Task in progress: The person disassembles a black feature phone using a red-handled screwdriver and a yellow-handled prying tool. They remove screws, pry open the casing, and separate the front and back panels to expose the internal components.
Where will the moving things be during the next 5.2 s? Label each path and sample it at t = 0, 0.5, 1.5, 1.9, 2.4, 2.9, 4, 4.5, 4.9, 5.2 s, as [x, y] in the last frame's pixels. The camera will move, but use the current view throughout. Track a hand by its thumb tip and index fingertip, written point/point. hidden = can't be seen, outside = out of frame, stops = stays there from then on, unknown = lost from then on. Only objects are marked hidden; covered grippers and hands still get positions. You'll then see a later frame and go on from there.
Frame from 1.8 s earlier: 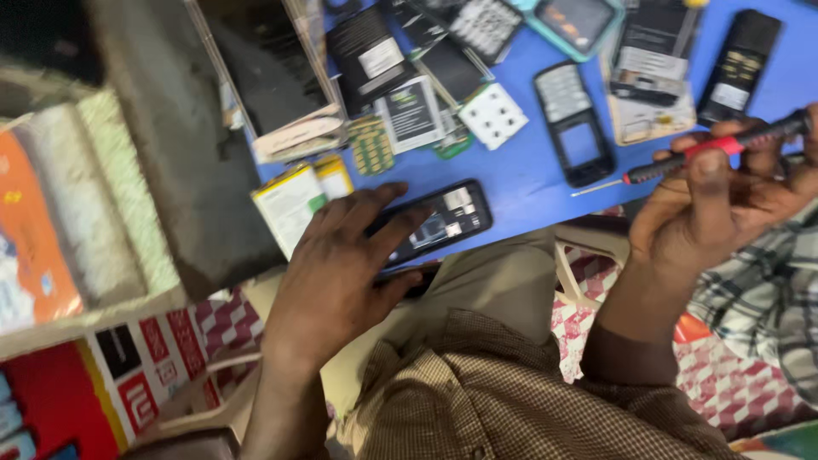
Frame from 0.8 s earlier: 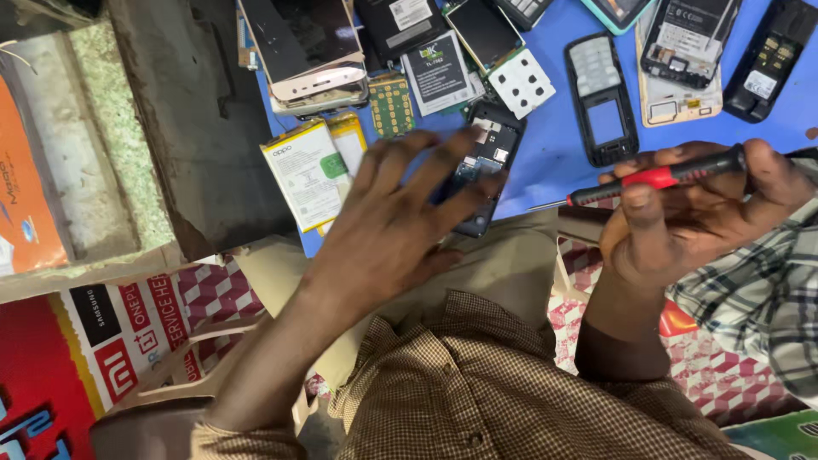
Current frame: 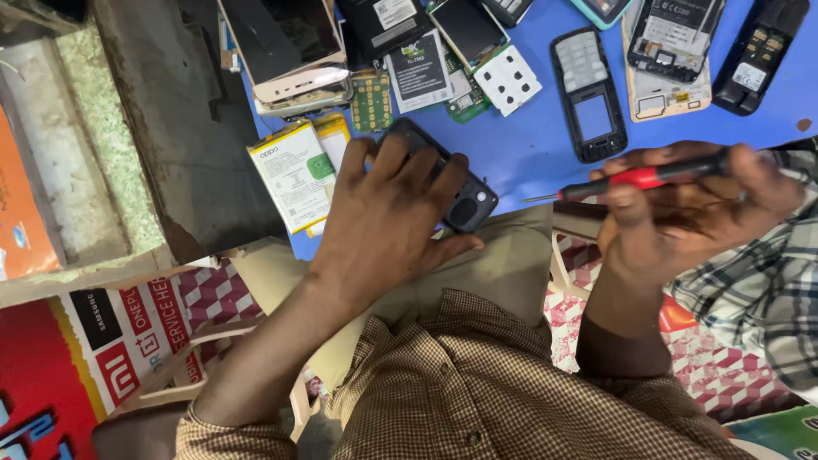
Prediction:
black feature phone with open back: [441, 175] [434, 165] [434, 155] stops
red and black screwdriver: [629, 180] [582, 155] [554, 143] [548, 145] [534, 147] [516, 145] [524, 164] [526, 161] [591, 136] [653, 123]
left hand: [481, 250]/[453, 168] [494, 230]/[441, 154] [495, 214]/[446, 146] [496, 212]/[447, 139] [493, 214]/[442, 151] [493, 212]/[445, 148] [494, 209]/[445, 144] [492, 210]/[438, 150] [492, 213]/[445, 147] [488, 210]/[444, 147]
right hand: [616, 183]/[738, 163] [563, 169]/[671, 130] [532, 159]/[610, 99] [522, 161]/[581, 102] [527, 157]/[585, 116] [521, 150]/[539, 108] [544, 150]/[563, 135] [550, 149]/[564, 134] [596, 149]/[679, 81] [653, 126]/[776, 81]

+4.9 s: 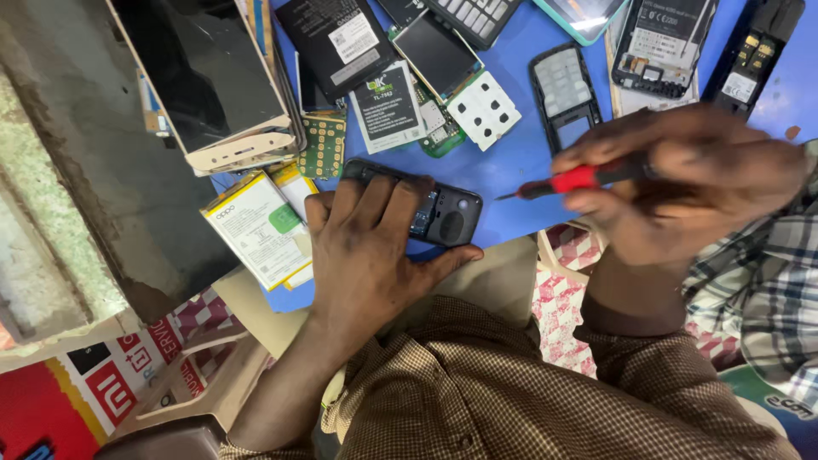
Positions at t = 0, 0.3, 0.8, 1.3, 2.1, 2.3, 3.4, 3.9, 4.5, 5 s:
black feature phone with open back: [413, 203] [411, 201] [405, 197] [409, 193] [434, 202] [422, 207] [419, 205] stops
red and black screwdriver: [575, 180] [639, 145] [589, 175] [538, 175] [519, 150] stops
yellow and black screwdriver: hidden hidden hidden hidden outside outside [566, 182] [562, 164] [536, 206] [528, 205]
left hand: [477, 258]/[421, 191] [472, 254]/[420, 191] [457, 256]/[418, 187] [462, 246]/[418, 195] [490, 251]/[451, 182] [481, 255]/[440, 189] [472, 254]/[428, 204] [473, 254]/[425, 204] [474, 252]/[430, 196] [469, 256]/[430, 196]
right hand: [581, 198]/[669, 149] [639, 153]/[769, 115] [588, 196]/[675, 185] [530, 179]/[559, 202] [617, 113]/[678, 86] outside [543, 205]/[628, 143] [541, 186]/[628, 118] [506, 224]/[578, 198] [485, 227]/[553, 192]

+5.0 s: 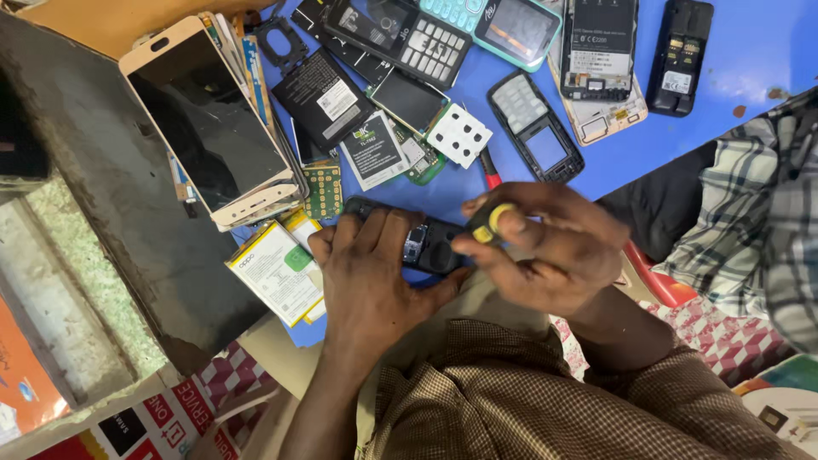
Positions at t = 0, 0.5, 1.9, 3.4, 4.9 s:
yellow and black screwdriver: [488, 224] [496, 233] [486, 245] hidden [515, 224]
left hand: [460, 280]/[416, 230] [464, 273]/[416, 226] [463, 279]/[412, 235] [451, 279]/[411, 226] [462, 255]/[407, 228]
right hand: [460, 248]/[501, 209] [486, 259]/[515, 230] [468, 258]/[463, 253] [532, 369]/[539, 307] [570, 174]/[531, 219]

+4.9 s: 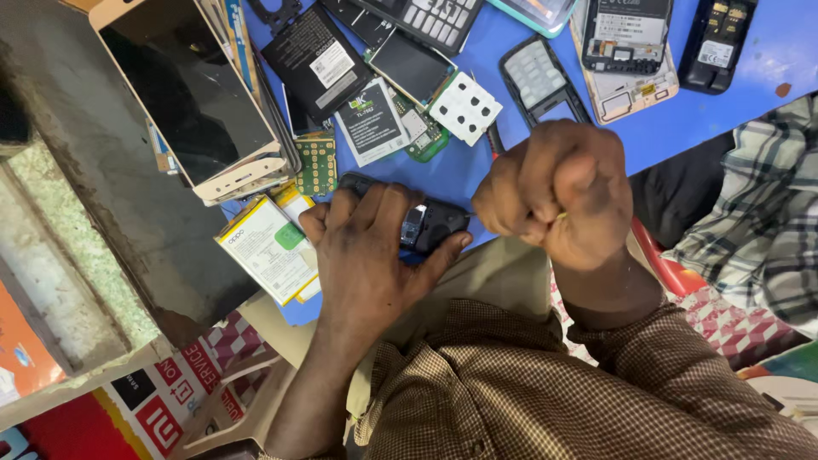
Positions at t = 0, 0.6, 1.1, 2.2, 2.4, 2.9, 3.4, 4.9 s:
yellow and black screwdriver: [530, 220] [501, 226] [478, 231] hidden hidden hidden hidden hidden
left hand: [468, 243]/[409, 212] [454, 247]/[412, 208] [443, 245]/[415, 202] [460, 242]/[406, 207] [460, 243]/[404, 210] [460, 239]/[404, 206] [462, 241]/[405, 203] [439, 255]/[406, 201]
right hand: [600, 167]/[547, 213] [493, 238]/[484, 256] [469, 285]/[489, 276] [554, 247]/[518, 203] [567, 242]/[529, 197] [583, 237]/[513, 184] [588, 255]/[520, 193] [497, 287]/[504, 281]

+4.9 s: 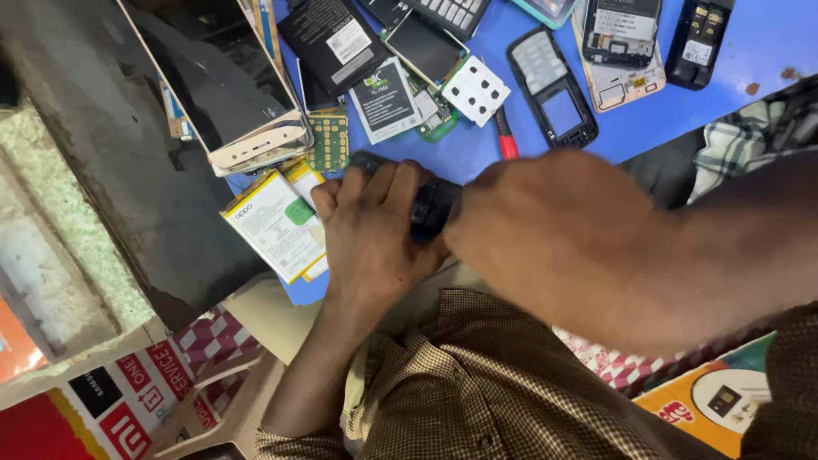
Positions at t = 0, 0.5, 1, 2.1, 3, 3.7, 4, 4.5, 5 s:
black feature phone with open back: [409, 195] [404, 200] [401, 198] [408, 205] [406, 205] [411, 215] [406, 207] [403, 201] [410, 201]
left hand: [446, 235]/[416, 180] [459, 225]/[412, 189] [444, 235]/[412, 187] [481, 221]/[482, 211] [475, 220]/[480, 199] [493, 228]/[478, 185] [464, 227]/[435, 167] [468, 224]/[435, 174] [474, 222]/[438, 173]
right hand: [509, 257]/[515, 253] [526, 254]/[527, 250] [537, 234]/[499, 213] [498, 231]/[524, 181] [565, 227]/[495, 189] [535, 221]/[469, 188] [534, 244]/[445, 233] [543, 217]/[467, 196] [586, 181]/[523, 148]

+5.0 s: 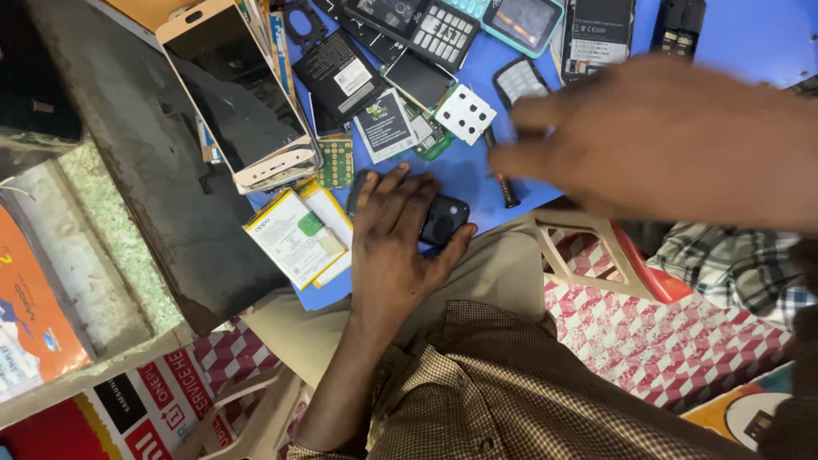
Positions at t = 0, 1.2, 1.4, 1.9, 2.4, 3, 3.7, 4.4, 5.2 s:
black feature phone with open back: [409, 210] [408, 217] [409, 220] [407, 220] [404, 228] [406, 227] [406, 223] [405, 221] [397, 219]
red and black screwdriver: [498, 164] [498, 164] [498, 164] [486, 164] [564, 161] [528, 170] [444, 214] [423, 218] [432, 217]
yellow and black screwdriver: hidden [511, 136] [503, 110] stops
left hand: [468, 228]/[433, 184] [468, 247]/[454, 213] [462, 258]/[445, 225] [432, 278]/[436, 249] [449, 280]/[416, 245] [444, 278]/[414, 247] [451, 276]/[412, 245] [447, 271]/[411, 241] [441, 275]/[414, 242]
right hand: [564, 185]/[506, 157] [495, 100]/[514, 90] [492, 154]/[513, 137] [477, 199]/[492, 174] [612, 168]/[620, 164] [546, 211]/[557, 181] [450, 222]/[447, 194] [432, 237]/[421, 203] [415, 215]/[427, 202]

